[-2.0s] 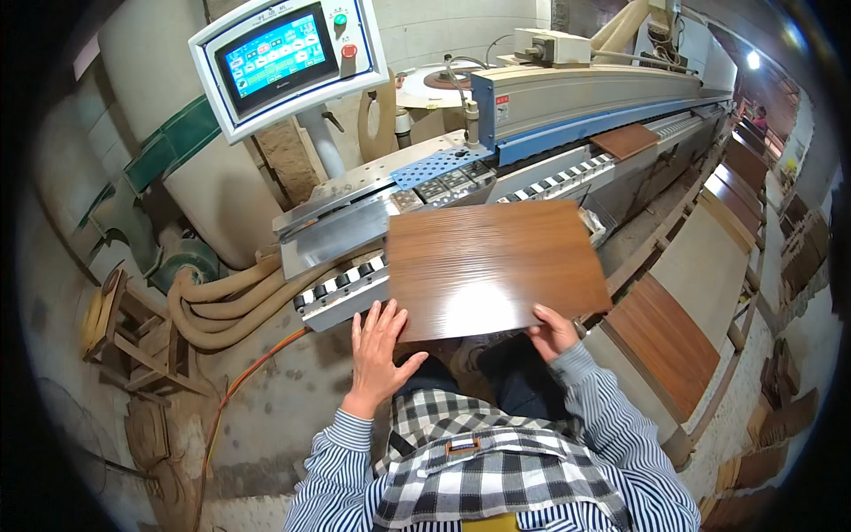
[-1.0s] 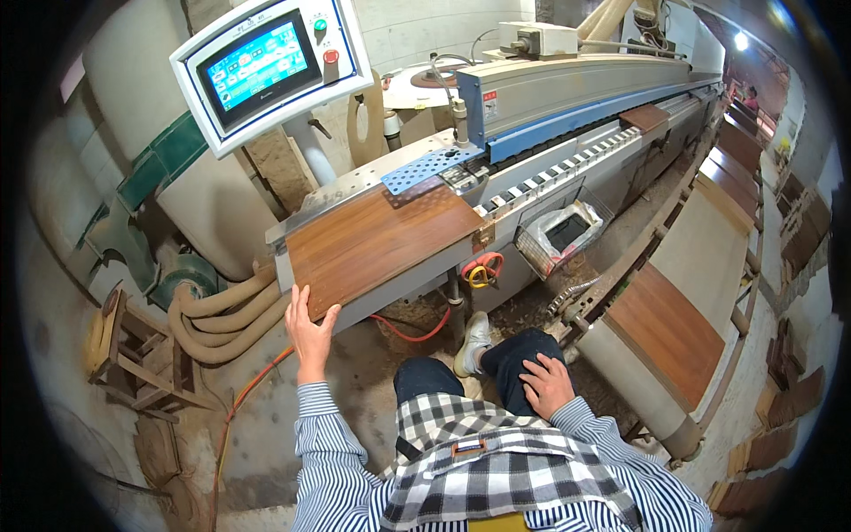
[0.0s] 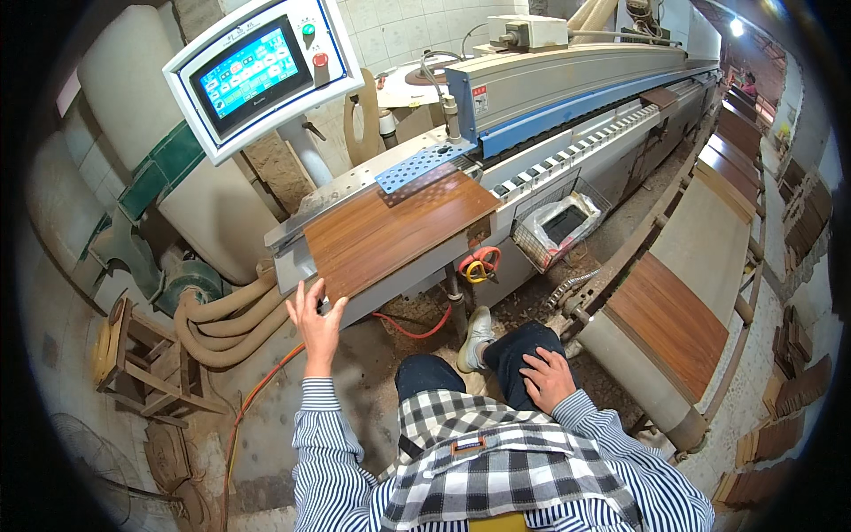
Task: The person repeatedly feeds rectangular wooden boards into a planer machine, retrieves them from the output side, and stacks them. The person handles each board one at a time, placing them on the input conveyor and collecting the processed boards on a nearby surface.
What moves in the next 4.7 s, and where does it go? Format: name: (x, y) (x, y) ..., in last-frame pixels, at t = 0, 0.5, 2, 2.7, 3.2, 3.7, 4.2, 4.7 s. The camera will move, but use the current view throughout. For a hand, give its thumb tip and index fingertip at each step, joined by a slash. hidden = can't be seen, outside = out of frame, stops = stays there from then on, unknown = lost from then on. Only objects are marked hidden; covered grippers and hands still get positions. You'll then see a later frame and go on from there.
brown wood-grain board: (402, 231) (616, 112) stops
brown wood-grain board: (669, 323) (669, 323) (654, 338) (560, 279) (389, 261) (370, 246) (376, 246) (385, 243)
left hand: (344, 302)/(321, 282) (381, 282)/(368, 261) (379, 282)/(368, 264) (417, 338)/(396, 301) (359, 337)/(332, 311) (340, 307)/(312, 285) (334, 308)/(307, 286) (328, 310)/(308, 293)
right hand: (528, 383)/(525, 372) (568, 344)/(566, 331) (656, 374)/(647, 374) (605, 330)/(600, 323) (470, 279)/(458, 272) (531, 376)/(527, 363) (531, 374)/(527, 365) unknown

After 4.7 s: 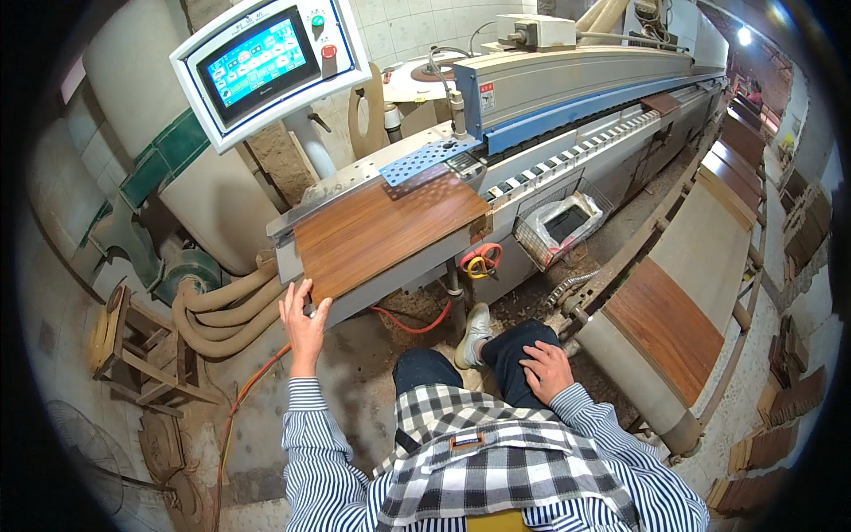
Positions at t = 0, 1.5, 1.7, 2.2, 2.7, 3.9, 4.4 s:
brown wood-grain board: (391, 233) (540, 156) stops
brown wood-grain board: (664, 329) (664, 326) (664, 330) (650, 339) (647, 334) (368, 239) (373, 236)
left hand: (328, 301)/(309, 283) (389, 272)/(376, 250) (390, 271)/(377, 250) (389, 273)/(375, 251) (388, 277)/(375, 253) (333, 298)/(310, 282) (330, 299)/(304, 282)

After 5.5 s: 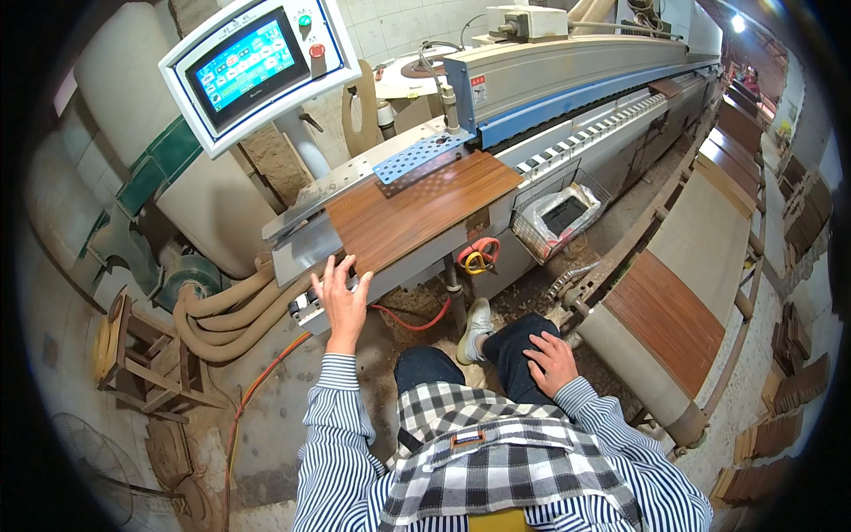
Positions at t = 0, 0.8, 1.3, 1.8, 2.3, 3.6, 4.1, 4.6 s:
brown wood-grain board: (423, 209) (645, 95) stops
brown wood-grain board: (665, 319) (665, 319) (666, 326) (650, 339) (647, 337) (382, 233) (386, 230) (390, 228)
left hand: (368, 277)/(350, 259) (381, 273)/(367, 251) (382, 273)/(368, 253) (380, 273)/(367, 252) (382, 281)/(368, 255) (346, 292)/(321, 272) (342, 292)/(314, 274) (326, 301)/(309, 283)
right hand: (532, 365)/(529, 352) (604, 317)/(600, 298) (627, 362)/(622, 361) (634, 363)/(624, 371) (659, 371)/(656, 368) (522, 360)/(518, 342) (526, 368)/(523, 356) (526, 367)/(523, 356)

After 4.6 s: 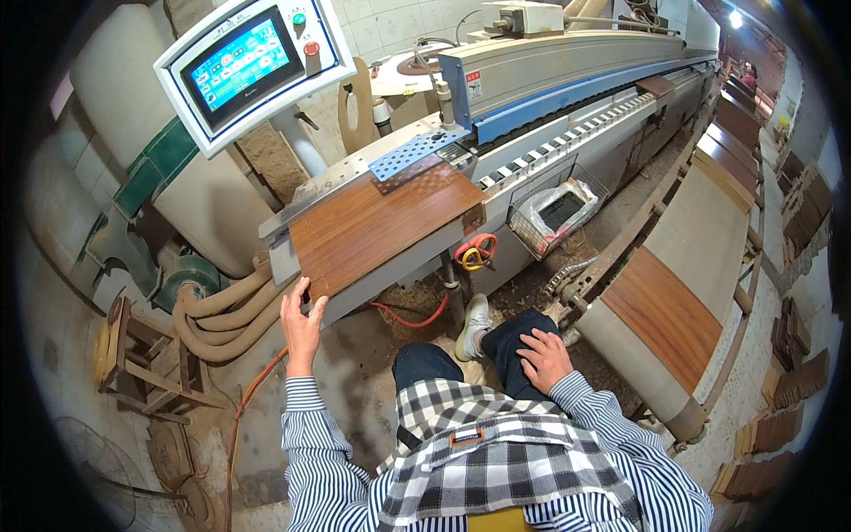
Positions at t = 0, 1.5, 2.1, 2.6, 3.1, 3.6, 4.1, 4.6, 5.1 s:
brown wood-grain board: (386, 225) (604, 113) (604, 113) (604, 113) (604, 113) (604, 113) hidden hidden hidden
brown wood-grain board: (661, 315) (661, 315) (668, 327) (645, 333) (564, 273) (385, 250) (394, 225) (428, 210) (437, 199)
left hand: (324, 299)/(307, 281) (374, 267)/(364, 240) (374, 268)/(365, 241) (374, 273)/(366, 244) (423, 336)/(405, 296) (359, 327)/(333, 302) (310, 299)/(290, 277) (288, 296)/(275, 274) (287, 304)/(269, 280)
right hand: (525, 363)/(522, 352) (593, 347)/(602, 326) (631, 346)/(619, 353) (649, 361)/(640, 361) (595, 322)/(591, 311) (437, 264)/(428, 264) (566, 350)/(560, 351) (549, 339)/(534, 351) (545, 340)/(545, 343)

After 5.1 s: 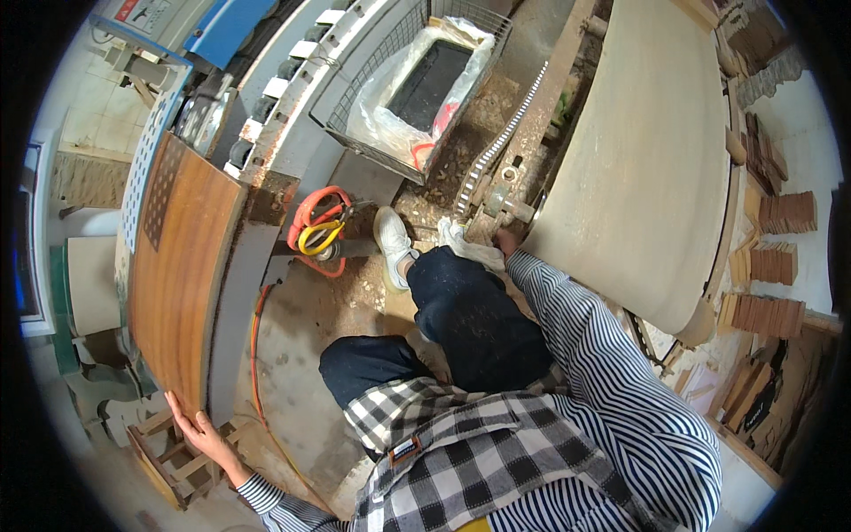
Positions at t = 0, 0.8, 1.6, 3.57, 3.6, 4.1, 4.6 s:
brown wood-grain board: (179, 266) (165, 298) (243, 151) outside outside hidden hidden
left hand: (195, 411)/(169, 395) (205, 411)/(180, 395) (221, 318)/(178, 296) (207, 359)/(186, 359) stops

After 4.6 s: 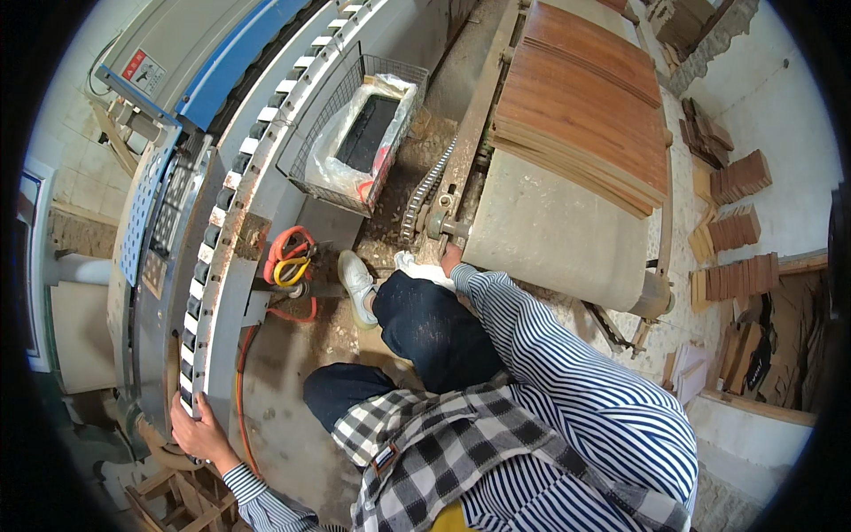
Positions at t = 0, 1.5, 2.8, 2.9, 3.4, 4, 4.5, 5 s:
brown wood-grain board: (582, 122) (570, 167) (547, 189) (507, 183) (249, 305) (175, 324) (184, 275) (211, 199)
left hand: (195, 393)/(173, 393) (201, 373)/(181, 378) (211, 370)/(184, 367) (221, 379)/(188, 373) (284, 446)/(236, 438) (210, 410)/(184, 411) (208, 378)/(177, 369) (213, 348)/(187, 348)
right hand: (446, 254)/(442, 248) (468, 207)/(461, 175) (586, 266)/(582, 261) (570, 264)/(565, 256) (289, 315)/(286, 314) (412, 322)/(401, 311) (429, 329)/(419, 323) (468, 235)/(451, 211)

